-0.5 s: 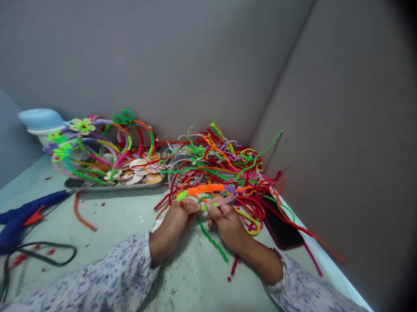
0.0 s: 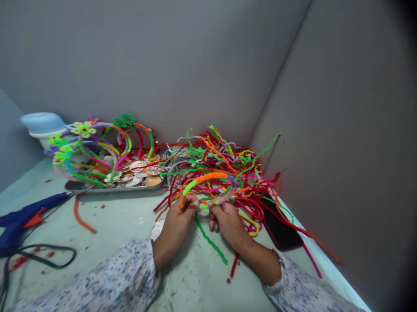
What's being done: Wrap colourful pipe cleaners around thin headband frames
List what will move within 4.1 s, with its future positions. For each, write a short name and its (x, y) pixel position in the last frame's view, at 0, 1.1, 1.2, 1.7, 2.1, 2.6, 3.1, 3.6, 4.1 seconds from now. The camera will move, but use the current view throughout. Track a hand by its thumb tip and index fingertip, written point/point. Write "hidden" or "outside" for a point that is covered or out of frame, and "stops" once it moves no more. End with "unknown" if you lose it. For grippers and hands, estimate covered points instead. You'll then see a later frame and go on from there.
multicoloured wrapped headband: (208, 177) (215, 183) (215, 185) (217, 189) (214, 182) (215, 186) (215, 187) (216, 190) (217, 190)
left hand: (199, 201)/(200, 205) (201, 207)/(203, 206) stops

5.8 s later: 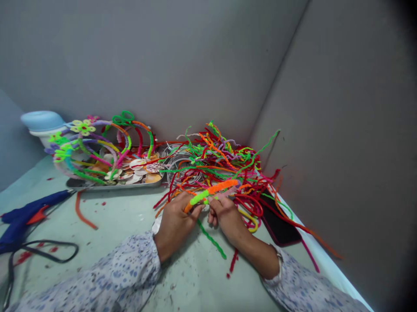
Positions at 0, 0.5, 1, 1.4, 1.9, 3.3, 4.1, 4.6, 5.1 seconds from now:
multicoloured wrapped headband: (216, 188) (215, 185) (215, 189) (217, 189) (211, 253) (206, 242) (216, 197) (215, 189) (216, 188)
right hand: (209, 198)/(211, 210) (209, 199)/(210, 209) (209, 197)/(211, 211) (209, 197)/(210, 210) (208, 200)/(206, 200) (208, 203)/(206, 205) (211, 200)/(211, 214) (210, 198)/(210, 210) (210, 198)/(211, 208)

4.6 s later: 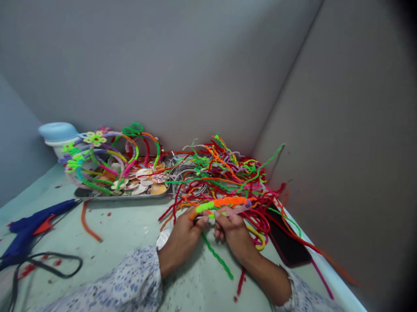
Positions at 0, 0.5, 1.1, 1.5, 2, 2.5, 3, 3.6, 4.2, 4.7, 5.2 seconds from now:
multicoloured wrapped headband: (222, 203) (222, 202) (223, 201) (222, 191) (224, 211) (223, 208) (219, 199) (214, 174) (219, 168) (225, 162) (209, 181)
left hand: (208, 217)/(213, 219) (206, 218)/(209, 216) (206, 218)/(208, 221) (204, 218)/(208, 223) (205, 220)/(208, 217) (206, 218)/(207, 222) (209, 217)/(211, 219) (199, 207)/(204, 212) (198, 209)/(204, 212) (208, 223)/(213, 225) (219, 235)/(219, 240)
right hand: (216, 213)/(216, 225) (216, 212)/(217, 223) (215, 212)/(216, 223) (215, 211)/(215, 226) (216, 215)/(217, 227) (214, 213)/(216, 228) (216, 212)/(216, 225) (221, 208)/(221, 219) (234, 204)/(229, 207) (243, 200)/(239, 203) (233, 206)/(232, 213)

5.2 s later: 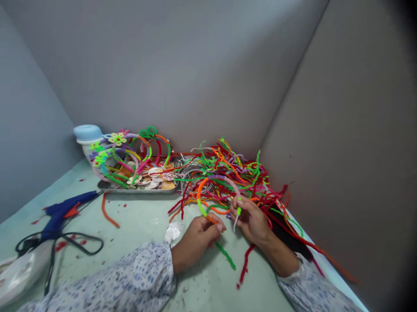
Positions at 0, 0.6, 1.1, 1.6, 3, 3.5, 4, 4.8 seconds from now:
multicoloured wrapped headband: (215, 178) (221, 173) (230, 161) (219, 171) (238, 157) (257, 144) (262, 140) (275, 133)
short orange pipe cleaner: hidden hidden hidden hidden (172, 185) (200, 179) (196, 182) (187, 174)
left hand: (224, 225)/(224, 230) (210, 206)/(214, 210) (198, 189)/(199, 189) (200, 184)/(198, 189) (183, 165)/(188, 161) (198, 168)/(200, 159) (197, 172)/(200, 162) (189, 164)/(188, 154)
right hand: (237, 201)/(236, 207) (243, 196)/(241, 202) (254, 189)/(252, 195) (246, 192)/(244, 198) (262, 180)/(260, 184) (277, 176)/(277, 177) (281, 175)/(280, 175) (293, 170)/(292, 172)

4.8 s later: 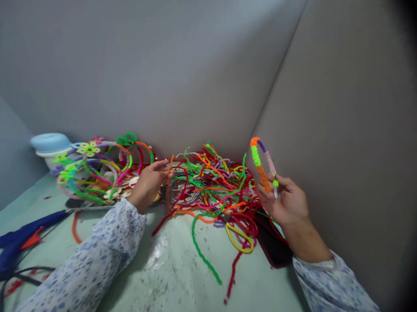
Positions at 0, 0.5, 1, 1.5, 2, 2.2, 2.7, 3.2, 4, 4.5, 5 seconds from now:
multicoloured wrapped headband: (258, 141) (258, 141) (258, 140) (249, 144) (219, 166) (219, 168) (224, 163) (225, 162) (235, 161) (243, 155) (256, 148)
long yellow-orange pipe cleaner: hidden hidden hidden hidden hidden hidden hidden hidden (209, 192) (205, 191) (195, 156)
short orange pipe cleaner: (168, 191) (177, 182) stops
left hand: (172, 174)/(171, 164) (185, 180)/(183, 177) (181, 202)/(184, 201) (176, 183)/(178, 181) (191, 207)/(195, 207) (192, 209)/(195, 208) (190, 202)/(189, 204) (200, 209)/(202, 207) (192, 188)/(199, 189) (196, 184)/(195, 189) (184, 164)/(189, 165)
right hand: (275, 179)/(274, 180) (278, 178)/(277, 180) (279, 177)/(279, 179) (272, 180)/(271, 181) (242, 189)/(241, 192) (241, 190)/(240, 194) (247, 188)/(246, 192) (249, 187)/(248, 190) (259, 181)/(257, 183) (270, 178)/(269, 179) (284, 175)/(284, 177)

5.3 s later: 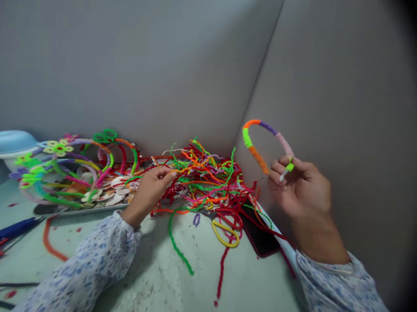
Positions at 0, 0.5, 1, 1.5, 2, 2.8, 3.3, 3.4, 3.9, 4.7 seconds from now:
multicoloured wrapped headband: (261, 123) (264, 123) (220, 150) (194, 183) (191, 185) stops
long yellow-orange pipe cleaner: (184, 170) (187, 170) (176, 163) (163, 158) (196, 205) (212, 200) (229, 204) (221, 202) (224, 196) (231, 216)
left hand: (179, 173)/(178, 176) (182, 175)/(184, 177) (166, 164)/(173, 170) (158, 160)/(165, 168) (180, 217)/(191, 230) (192, 232)/(194, 242) (195, 234)/(197, 246) (194, 234)/(198, 245) (194, 231)/(198, 241) (206, 274)/(206, 280)
right hand: (289, 161)/(290, 165) (293, 160)/(291, 165) (247, 178)/(244, 180) (211, 202)/(215, 207) (210, 210)/(203, 207) (217, 195)/(212, 198) (198, 211)/(191, 215) (199, 211)/(191, 217) (196, 215)/(195, 223) (222, 213)/(214, 223)

